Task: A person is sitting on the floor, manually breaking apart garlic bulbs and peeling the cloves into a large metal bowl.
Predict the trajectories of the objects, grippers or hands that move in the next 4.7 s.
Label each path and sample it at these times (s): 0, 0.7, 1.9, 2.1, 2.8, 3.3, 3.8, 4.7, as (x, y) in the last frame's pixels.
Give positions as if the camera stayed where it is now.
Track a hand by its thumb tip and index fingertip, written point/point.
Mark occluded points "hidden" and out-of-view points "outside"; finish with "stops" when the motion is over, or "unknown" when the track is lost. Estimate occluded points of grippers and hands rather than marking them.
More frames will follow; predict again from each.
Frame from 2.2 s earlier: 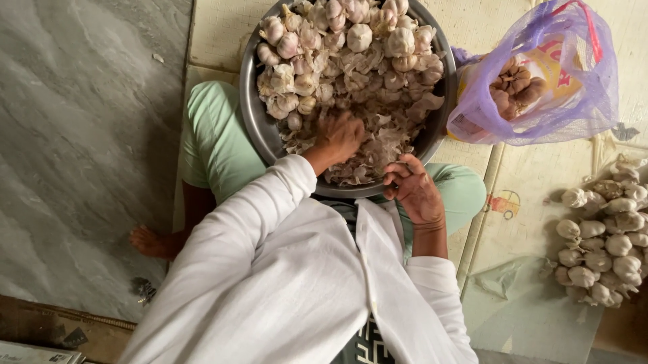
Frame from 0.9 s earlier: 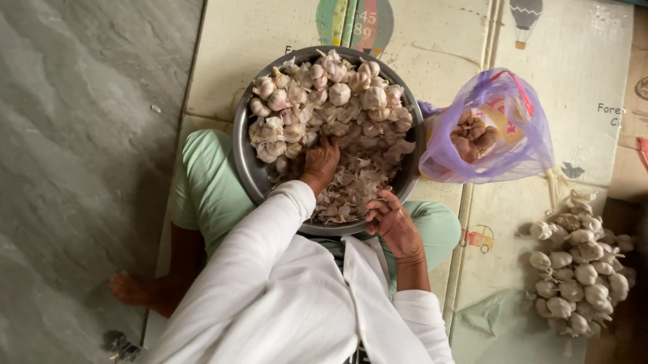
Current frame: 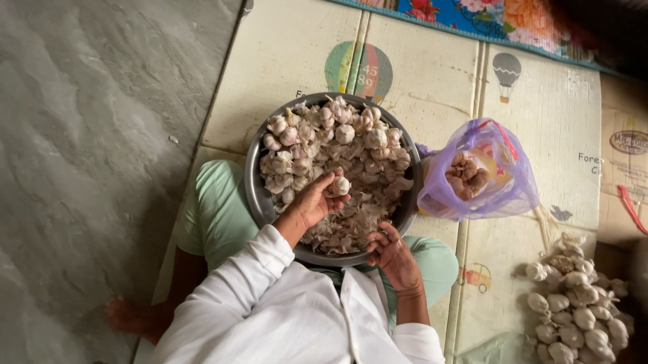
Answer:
garlic bulb: (340, 186) (343, 190) (361, 189) (361, 194) (353, 191) (357, 189) (362, 188) (371, 189)
left hand: (333, 173)/(339, 173) (337, 180)/(344, 175) (361, 192)/(366, 175) (356, 191)/(365, 176) (350, 183)/(359, 178) (358, 183)/(366, 180) (365, 185)/(363, 194) (382, 164)/(365, 191)
right hand: (399, 242)/(381, 222) (399, 240)/(381, 221) (376, 190)/(376, 187) (376, 191)/(373, 191) (369, 203)/(375, 197) (364, 196)/(366, 190) (365, 184)/(364, 184) (361, 201)/(370, 189)

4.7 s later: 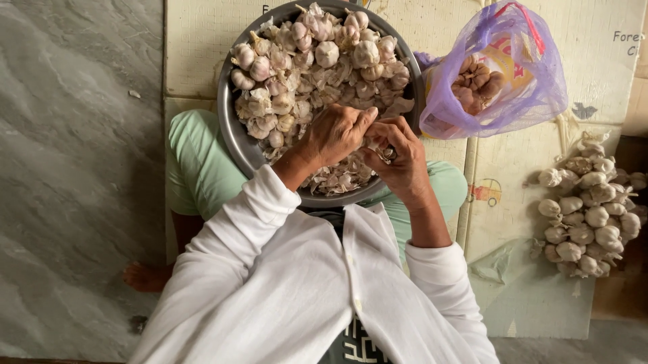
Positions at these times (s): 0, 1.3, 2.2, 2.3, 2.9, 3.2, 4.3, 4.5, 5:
garlic bulb: (367, 131) (365, 125) (356, 130) (356, 129) (361, 128) (359, 130) (355, 125) (354, 123) (362, 129)
left hand: (377, 99)/(359, 134) (356, 90)/(380, 129) (359, 107)/(365, 118) (359, 105)/(365, 125) (354, 95)/(373, 126) (351, 96)/(375, 130) (337, 84)/(360, 120) (338, 84)/(359, 119) (360, 98)/(367, 118)
right hand: (356, 147)/(366, 132) (372, 135)/(364, 127) (369, 141)/(374, 126) (364, 140)/(372, 124) (352, 141)/(365, 127) (356, 141)/(364, 135) (347, 157)/(347, 150) (351, 153)/(367, 137) (365, 142)/(365, 134)

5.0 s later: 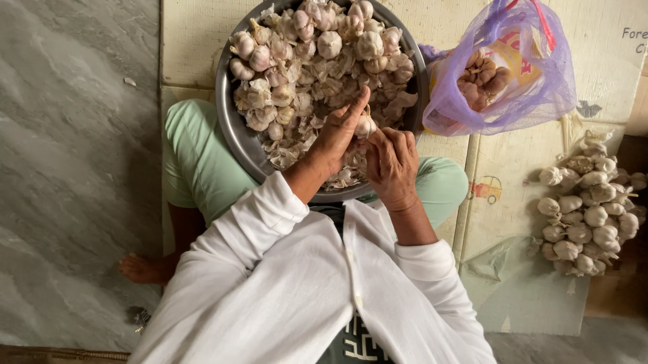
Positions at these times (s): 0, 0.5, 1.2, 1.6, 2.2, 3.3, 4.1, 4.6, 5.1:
garlic bulb: (364, 125) (364, 122) (374, 119) (385, 116) (377, 126) (357, 123) (373, 134) (373, 124) (372, 128)
left hand: (363, 93)/(369, 115) (364, 90)/(366, 114) (377, 99)/(377, 102) (380, 122)/(384, 96) (373, 138)/(380, 109) (360, 111)/(362, 116) (371, 127)/(365, 122) (375, 118)/(366, 115) (367, 115)/(367, 112)
right hand: (368, 139)/(368, 131) (362, 140)/(373, 129) (382, 134)/(386, 127) (384, 132)/(400, 120) (384, 138)/(391, 137) (367, 157)/(368, 143) (380, 132)/(381, 125) (371, 135)/(375, 128) (396, 136)/(395, 134)

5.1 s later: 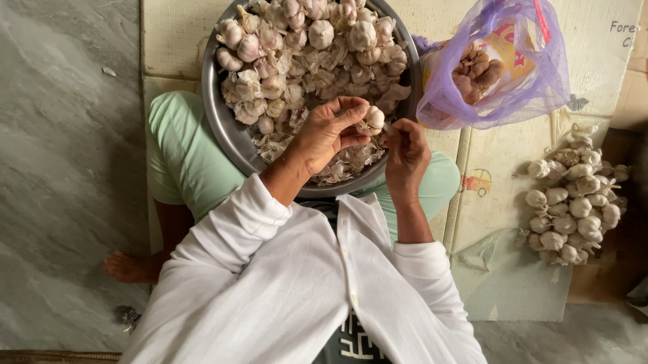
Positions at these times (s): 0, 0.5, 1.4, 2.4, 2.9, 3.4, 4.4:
garlic bulb: (371, 120) (378, 128) (371, 130) (383, 141) (383, 144) (379, 143) (369, 125)
left hand: (366, 106)/(365, 103) (380, 129)/(380, 112) (368, 145)/(392, 111) (380, 150)/(396, 131) (382, 149)/(398, 131) (375, 145)/(393, 130) (367, 136)/(376, 110)
right hand: (394, 128)/(394, 126) (378, 137)/(390, 118) (371, 142)/(385, 117) (379, 151)/(392, 152) (379, 152)/(392, 153) (382, 150)/(390, 148) (378, 139)/(376, 136)

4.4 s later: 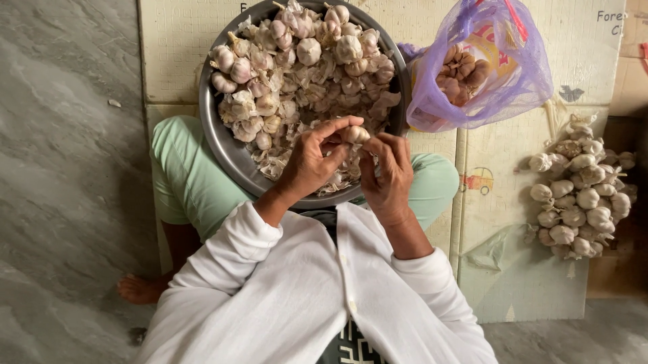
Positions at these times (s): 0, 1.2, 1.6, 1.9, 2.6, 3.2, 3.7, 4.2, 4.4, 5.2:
garlic bulb: (354, 134) (342, 126) (351, 130) (349, 135) (347, 147) (444, 93) (479, 60) stops
left hand: (352, 145)/(359, 120) (331, 130)/(345, 114) (348, 138)/(351, 119) (340, 139)/(350, 123) (341, 150)/(355, 127) (315, 130)/(322, 110) (272, 119)/(280, 114) (325, 157)/(323, 145) (313, 134)/(315, 122) (299, 123)/(299, 112)
right hand: (363, 147)/(361, 144) (371, 151)/(372, 136) (358, 141)/(355, 135) (381, 142)/(383, 140) (372, 138)/(372, 129) (482, 97)/(440, 81) (345, 156)/(345, 143) (341, 171)/(342, 150) (340, 170)/(342, 149) (327, 149)/(330, 139)

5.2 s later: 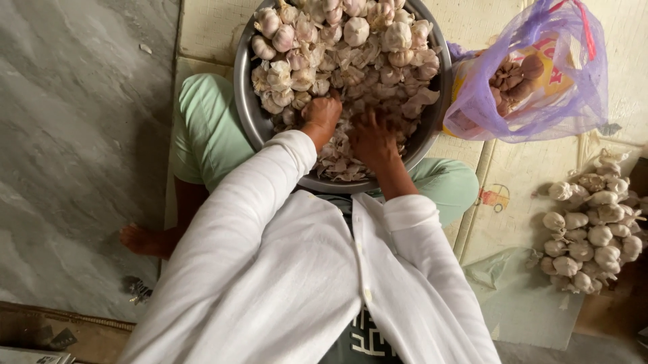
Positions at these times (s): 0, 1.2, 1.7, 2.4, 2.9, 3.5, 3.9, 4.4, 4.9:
garlic bulb: hidden hidden hidden hidden hidden (343, 116) (370, 122) (348, 126) (358, 119)
left hand: (326, 102)/(327, 90) (324, 106)/(329, 91) (305, 127)/(302, 132) (309, 142)/(314, 121) (299, 115)/(297, 107) (306, 129)/(313, 109) (372, 136)/(376, 100) (346, 138)/(351, 110) (353, 133)/(371, 102)
right hand: (352, 133)/(356, 123) (352, 141)/(351, 124) (312, 141)/(310, 127) (317, 112)/(329, 96) (315, 105)/(329, 98) (346, 119)/(341, 108) (386, 126)/(369, 119) (361, 123)/(361, 120) (362, 130)/(363, 133)

